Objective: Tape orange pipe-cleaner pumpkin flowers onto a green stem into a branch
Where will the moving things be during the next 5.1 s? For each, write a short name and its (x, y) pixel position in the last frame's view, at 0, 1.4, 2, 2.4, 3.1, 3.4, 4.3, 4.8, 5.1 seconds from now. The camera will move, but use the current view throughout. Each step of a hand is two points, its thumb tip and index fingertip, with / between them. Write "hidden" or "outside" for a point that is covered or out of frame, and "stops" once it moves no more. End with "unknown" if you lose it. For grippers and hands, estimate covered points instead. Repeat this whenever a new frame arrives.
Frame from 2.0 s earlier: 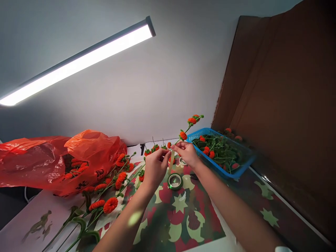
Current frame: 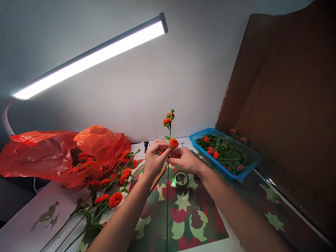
green stem with orange flowers: (169, 146) (168, 148) (169, 147) (170, 150) (169, 146) (171, 144) (180, 142) (185, 139) (184, 140)
left hand: (172, 148)/(169, 149) (162, 146)/(165, 141) (162, 145)/(166, 144) (166, 142)/(169, 144) (163, 143)/(166, 144) (164, 147)/(169, 143) (180, 170)/(181, 177) (171, 159)/(171, 160) (159, 148)/(157, 144)
right hand: (164, 162)/(169, 163) (167, 157)/(171, 159) (168, 156)/(172, 159) (169, 156)/(171, 158) (168, 155)/(171, 158) (170, 152)/(173, 155) (180, 144)/(181, 150) (181, 140)/(187, 144) (179, 144)/(187, 146)

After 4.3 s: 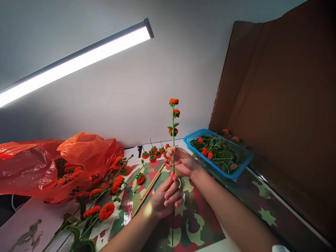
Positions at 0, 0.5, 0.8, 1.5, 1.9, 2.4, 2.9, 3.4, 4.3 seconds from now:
orange pipe-cleaner pumpkin flower: (153, 158) (153, 158) (153, 158) (169, 146) (163, 141) (167, 144) (166, 144) (167, 142) (172, 140)
left hand: (175, 174)/(176, 182) (166, 163)/(166, 164) (153, 152)/(152, 148) (167, 159)/(165, 160) (169, 154)/(167, 151) (174, 157)/(173, 152) (174, 158)/(171, 153) (172, 158)/(171, 151) (170, 157)/(167, 149)
right hand: (174, 148)/(175, 154) (174, 143)/(181, 147) (173, 148)/(181, 149) (169, 152)/(176, 154) (169, 152)/(175, 155) (169, 151)/(175, 154) (167, 151)/(173, 155) (166, 150)/(172, 155) (167, 151)/(169, 153)

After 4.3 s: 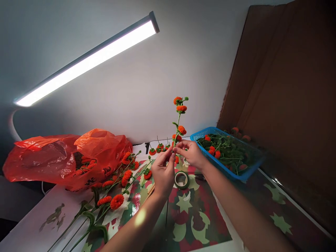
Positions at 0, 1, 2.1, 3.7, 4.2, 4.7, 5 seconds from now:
green stem with orange flowers: (175, 142) (175, 145) (176, 145) hidden hidden (174, 133) (174, 133)
orange pipe-cleaner pumpkin flower: (177, 138) (179, 138) (173, 137) hidden hidden (172, 124) (171, 123)
left hand: (175, 154)/(172, 146) (175, 156)/(174, 154) (176, 155)/(177, 159) unknown

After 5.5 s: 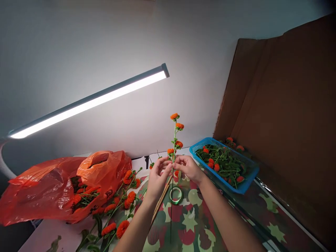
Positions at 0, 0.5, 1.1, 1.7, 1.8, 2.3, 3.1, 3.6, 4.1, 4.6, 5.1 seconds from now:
green stem with orange flowers: (174, 157) (167, 165) (169, 164) (170, 164) (169, 165) (170, 165) (169, 164) (168, 164) (167, 164) (166, 164) (176, 158)
orange pipe-cleaner pumpkin flower: (171, 152) (161, 164) (161, 162) (163, 161) (163, 161) (166, 162) (164, 160) (165, 161) (164, 162) (162, 162) (173, 151)
left hand: (171, 164)/(168, 158) (163, 168)/(165, 160) (163, 168)/(167, 165) (162, 167)/(167, 164) (162, 167)/(167, 166) (163, 166)/(163, 161) (168, 165)/(168, 169) (168, 166)/(169, 166) (167, 166)/(168, 166) (166, 166)/(166, 168) (179, 169)/(178, 169)
right hand: (171, 165)/(175, 169) (166, 175)/(171, 177) (168, 173)/(174, 176) (169, 173)/(174, 175) (169, 173)/(174, 176) (169, 172)/(175, 175) (168, 173)/(173, 175) (169, 173)/(172, 175) (169, 173)/(172, 176) (167, 174)/(170, 176) (175, 162)/(178, 166)

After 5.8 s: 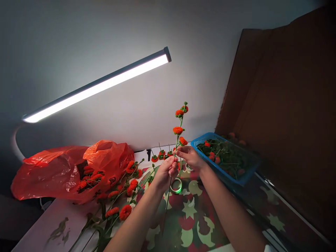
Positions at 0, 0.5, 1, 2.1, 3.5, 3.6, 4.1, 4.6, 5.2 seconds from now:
orange pipe-cleaner pumpkin flower: (183, 141) (177, 143) (176, 141) (182, 142) (175, 143) (178, 143) (183, 145) (172, 141) (178, 141)
right hand: (175, 152)/(176, 155) (175, 157)/(172, 159) (174, 153)/(175, 154) (172, 155)/(176, 156) (172, 156)/(174, 157) (172, 156)/(174, 157) (173, 157)/(176, 159) (172, 155)/(173, 157) (175, 160)/(174, 159)

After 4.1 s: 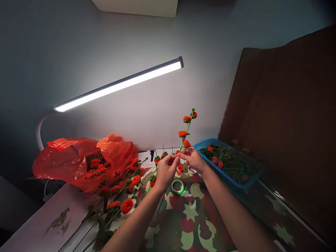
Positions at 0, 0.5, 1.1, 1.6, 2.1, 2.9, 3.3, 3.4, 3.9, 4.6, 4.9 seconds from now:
green floral tape roll: (177, 186) (177, 186) (177, 186) (191, 195) (203, 189) stops
orange pipe-cleaner pumpkin flower: (187, 144) (177, 139) (182, 139) (187, 130) (182, 142) (187, 143) (184, 144) (182, 146) (183, 144) stops
orange pipe-cleaner pumpkin flower: (180, 168) (180, 168) (180, 168) (180, 168) (180, 168) (175, 158) (176, 154) (175, 154) (177, 152) (168, 149) (172, 146)
left hand: (181, 157)/(179, 161) (177, 154)/(177, 161) (180, 153)/(179, 162) (179, 152)/(179, 162) (180, 153)/(181, 162) (175, 158)/(175, 161) (174, 151)/(175, 156) (173, 150)/(175, 157) (179, 156)/(175, 158) (176, 155)/(175, 155) (176, 154)/(173, 153)

